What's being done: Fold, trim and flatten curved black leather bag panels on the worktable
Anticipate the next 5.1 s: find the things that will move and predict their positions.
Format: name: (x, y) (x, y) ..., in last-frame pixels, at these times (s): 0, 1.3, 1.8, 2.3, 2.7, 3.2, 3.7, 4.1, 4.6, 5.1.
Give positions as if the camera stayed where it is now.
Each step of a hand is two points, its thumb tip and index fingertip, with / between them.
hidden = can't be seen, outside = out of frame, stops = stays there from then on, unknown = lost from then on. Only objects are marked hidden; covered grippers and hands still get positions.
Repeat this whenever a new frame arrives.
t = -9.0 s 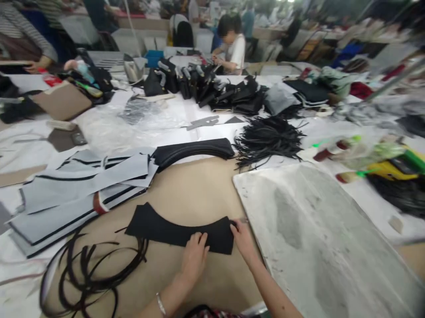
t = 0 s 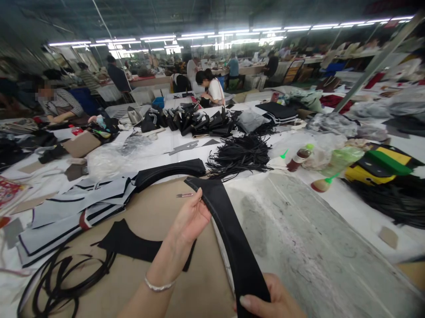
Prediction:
curved black leather panel with folded edge: (234, 238) (158, 202) (163, 196) (158, 179) (172, 192) (166, 198) stops
left hand: (201, 190)/(211, 183) (135, 178)/(142, 171) (143, 178)/(149, 170) (152, 178)/(158, 169) (164, 186)/(175, 186) (164, 187)/(166, 188) (159, 187)/(159, 192) (156, 189)/(153, 194) (158, 190)/(153, 196) (159, 190)/(156, 197)

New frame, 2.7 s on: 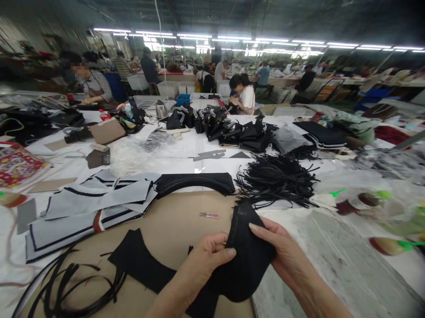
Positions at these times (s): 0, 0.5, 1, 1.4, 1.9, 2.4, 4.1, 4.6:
curved black leather panel with folded edge: (244, 256) (230, 258) (230, 255) (231, 258) (233, 256) (232, 259) (230, 263) (226, 265)
left hand: (240, 249)/(247, 244) (225, 235)/(228, 239) (216, 233)/(215, 239) (219, 241)/(213, 249) (219, 242)/(211, 249) (220, 241)/(213, 251) (207, 255)/(197, 259) (204, 261)/(199, 259)
right hand: (250, 224)/(238, 218) (249, 279)/(229, 273) (251, 277)/(235, 277) (253, 268)/(238, 254) (259, 269)/(241, 252) (257, 269)/(247, 249) unknown

